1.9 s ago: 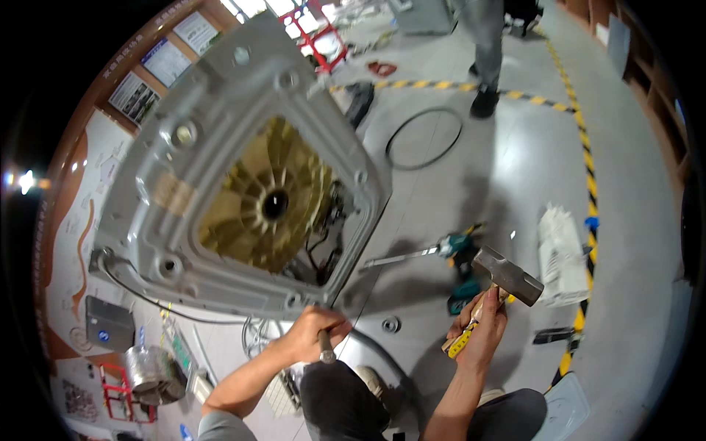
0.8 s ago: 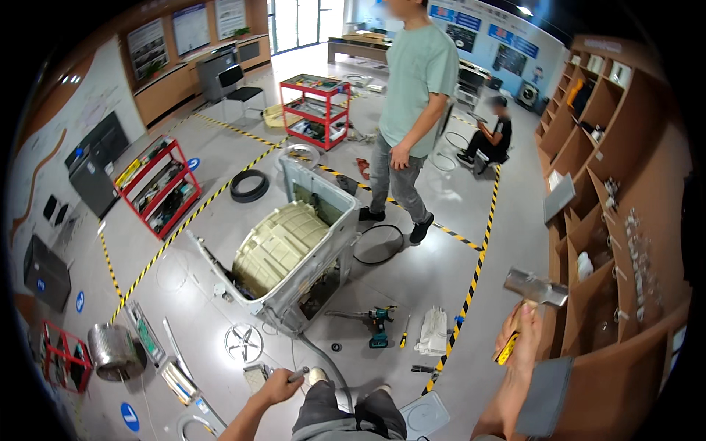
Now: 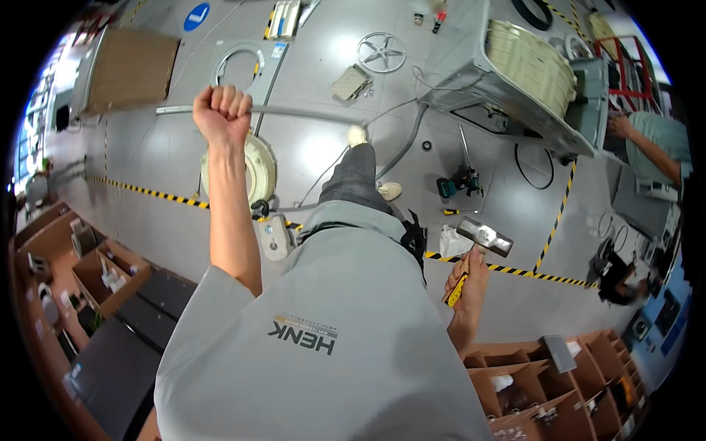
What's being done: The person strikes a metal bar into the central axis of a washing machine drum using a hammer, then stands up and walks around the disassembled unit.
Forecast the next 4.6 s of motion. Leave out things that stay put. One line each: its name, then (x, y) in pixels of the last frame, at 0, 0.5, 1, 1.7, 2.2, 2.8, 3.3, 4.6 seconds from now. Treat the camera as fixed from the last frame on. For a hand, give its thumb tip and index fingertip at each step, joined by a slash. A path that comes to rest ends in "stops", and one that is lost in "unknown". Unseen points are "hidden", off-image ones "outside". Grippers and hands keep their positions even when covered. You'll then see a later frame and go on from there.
sledgehammer with wooden handle and yellow label: (475, 254) (472, 144) (471, 80) outside outside (403, 3) hidden outside
long steel bar: (265, 109) (282, 40) (281, 8) outside hidden outside hidden outside
left hand: (211, 86)/(213, 109) (206, 36)/(211, 49) (211, 1)/(213, 13) outside outside outside outside outside
right hand: (479, 250)/(466, 259) (475, 137)/(463, 156) (466, 74)/(462, 89) outside outside outside outside outside

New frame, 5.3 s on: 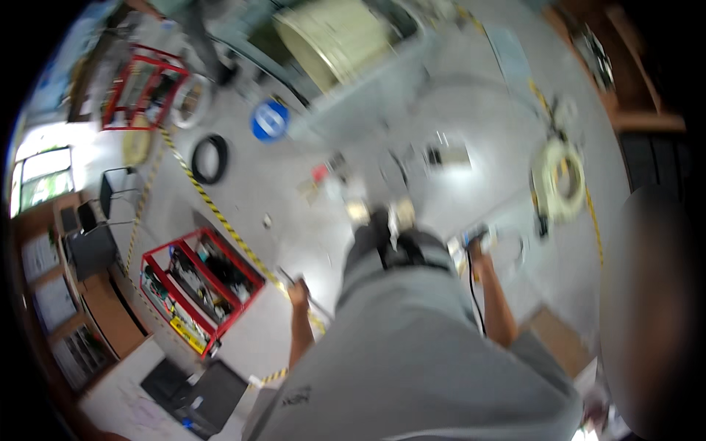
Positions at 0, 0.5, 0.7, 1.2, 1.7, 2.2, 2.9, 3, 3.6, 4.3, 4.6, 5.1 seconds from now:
sledgehammer with wooden handle and yellow label: (474, 243) (457, 303) (446, 315) (436, 316) (478, 296) (585, 246) (602, 105) (601, 98) (559, 18) outside outside outside
long steel bar: (304, 294) (286, 286) (278, 260) (314, 195) (476, 157) (532, 147) (523, 40) (516, 29) (483, 3) (496, 21) (506, 59) (518, 78)
left hand: (299, 279)/(303, 286) (294, 278)/(292, 285) (285, 246)/(282, 255) (307, 170)/(301, 192) (440, 96)/(436, 121) (523, 77)/(518, 96) (496, 1)/(497, 13) outside/(491, 5) outside (489, 15)/(498, 24) (498, 52)/(509, 59) (514, 71)/(523, 79)
right hand: (474, 248)/(471, 261) (455, 297)/(449, 310) (447, 309)/(436, 319) (428, 315)/(425, 318) (473, 296)/(468, 303) (584, 243)/(575, 248) (603, 102)/(597, 111) (602, 95)/(598, 105) (557, 15)/(559, 24) outside outside outside

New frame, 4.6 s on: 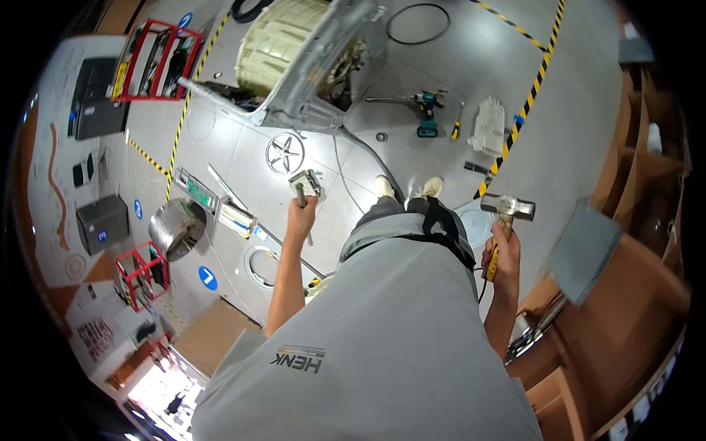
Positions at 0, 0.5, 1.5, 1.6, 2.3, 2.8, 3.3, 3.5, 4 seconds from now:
sledgehammer with wooden handle and yellow label: (503, 225) (478, 234) (544, 196) (543, 193) (496, 210) (458, 187) (480, 195) (483, 199) (484, 200)
long steel bar: (303, 206) (301, 226) (375, 194) (381, 194) (355, 185) (323, 159) (329, 161) (337, 159) (338, 155)
left hand: (313, 197)/(310, 211) (310, 221)/(306, 233) (388, 185)/(380, 198) (396, 184)/(387, 197) (363, 189)/(368, 182) (336, 159)/(336, 160) (348, 158)/(336, 167) stops
right hand: (496, 223)/(495, 233) (469, 234)/(469, 241) (539, 196)/(538, 205) (538, 192)/(537, 201) (487, 212)/(488, 223) (445, 191)/(446, 202) (467, 194)/(466, 206) (471, 197)/(470, 209) (471, 199)/(470, 212)

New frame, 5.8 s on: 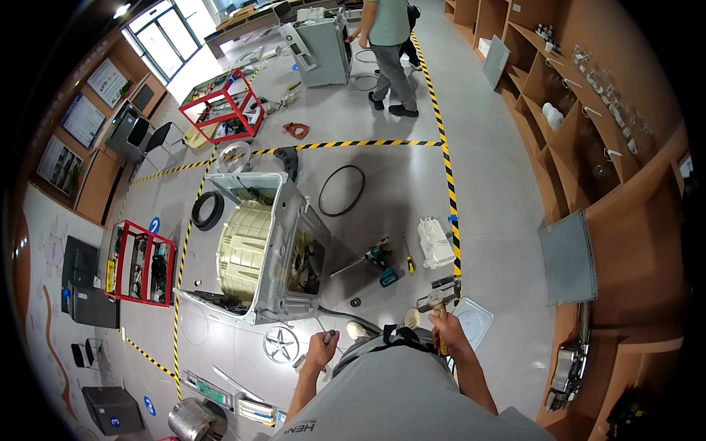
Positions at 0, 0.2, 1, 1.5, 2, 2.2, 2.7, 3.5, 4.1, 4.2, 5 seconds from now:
sledgehammer with wooden handle and yellow label: (440, 311) (442, 311) (437, 310) (438, 312) (434, 310) (433, 310) (427, 308) (420, 334) (441, 330) (436, 326) (385, 286)
long steel bar: (327, 335) (328, 337) (327, 339) (328, 338) (327, 339) (326, 339) (329, 339) (325, 348) (354, 306) (360, 302) (347, 288)
left hand: (338, 333)/(332, 344) (340, 335)/(334, 346) (338, 339)/(333, 350) (339, 337)/(333, 347) (338, 338)/(334, 345) (337, 335)/(331, 347) (337, 339)/(333, 342) (339, 345)/(336, 348) (370, 302)/(360, 308) (376, 299)/(369, 304) (356, 291)/(354, 290)
right hand: (430, 316)/(435, 322) (432, 319)/(436, 323) (428, 316)/(433, 321) (429, 317)/(433, 321) (427, 317)/(431, 322) (424, 317)/(429, 323) (419, 317)/(427, 320) (410, 339)/(415, 344) (432, 336)/(438, 339) (428, 331)/(434, 333) (382, 292)/(384, 290)

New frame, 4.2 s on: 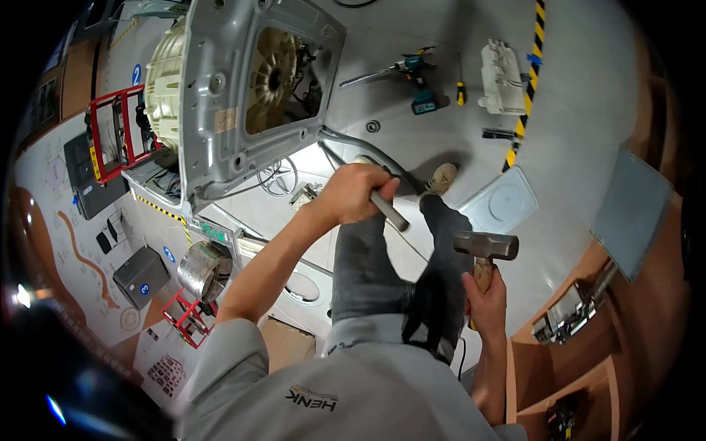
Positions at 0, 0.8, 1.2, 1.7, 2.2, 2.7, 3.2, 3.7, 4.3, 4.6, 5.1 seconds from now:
sledgehammer with wooden handle and yellow label: (482, 269) (419, 127) (428, 122) (435, 130) (418, 101) (412, 98) (404, 113) (401, 110) (467, 130) (390, 108) (423, 126)
long steel bar: (360, 185) (354, 124) (350, 118) (339, 105) (331, 89) (329, 77) (332, 80) (330, 80) stops
left hand: (393, 186)/(376, 192) (369, 131)/(364, 130) (370, 123)/(363, 123) (348, 100)/(340, 104) (342, 83)/(332, 89) (342, 74)/(331, 79) stops
right hand: (467, 275)/(473, 277) (412, 137)/(416, 133) (420, 133)/(423, 124) (427, 141)/(429, 131) (407, 110)/(410, 106) (399, 103)/(402, 99) (393, 118)/(394, 116) (390, 115)/(391, 114) (465, 124)/(459, 126) (382, 118)/(384, 119) (409, 130)/(413, 128)

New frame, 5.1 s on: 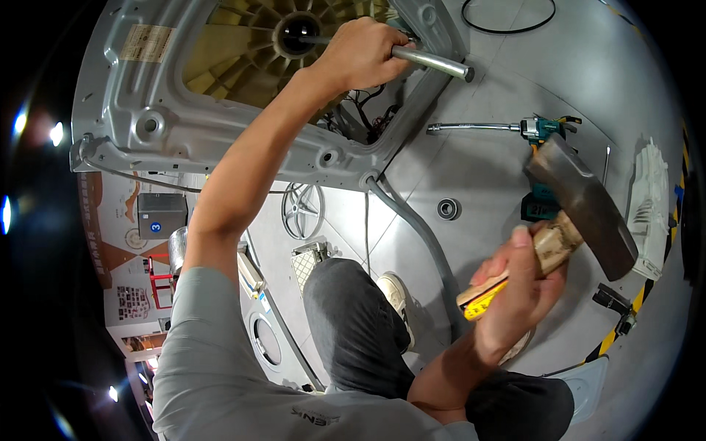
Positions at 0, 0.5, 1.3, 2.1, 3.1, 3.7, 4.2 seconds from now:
sledgehammer with wooden handle and yellow label: (557, 237) (624, 271) (633, 344) (504, 170) (605, 265) (563, 266) (535, 246)
long steel bar: (384, 49) (391, 49) (373, 43) (378, 52) (389, 47) (380, 64) (376, 59)
left hand: (405, 55)/(393, 52) (413, 54)/(394, 52) (392, 52)/(395, 46) (396, 60)/(396, 54) (397, 59)/(392, 54) (405, 67)/(382, 65) (389, 67)/(389, 65)
right hand: (520, 232)/(528, 231) (612, 249)/(604, 246) (630, 322)/(634, 298) (465, 170)/(471, 178) (582, 248)/(581, 248) (536, 254)/(541, 250) (497, 241)/(508, 237)

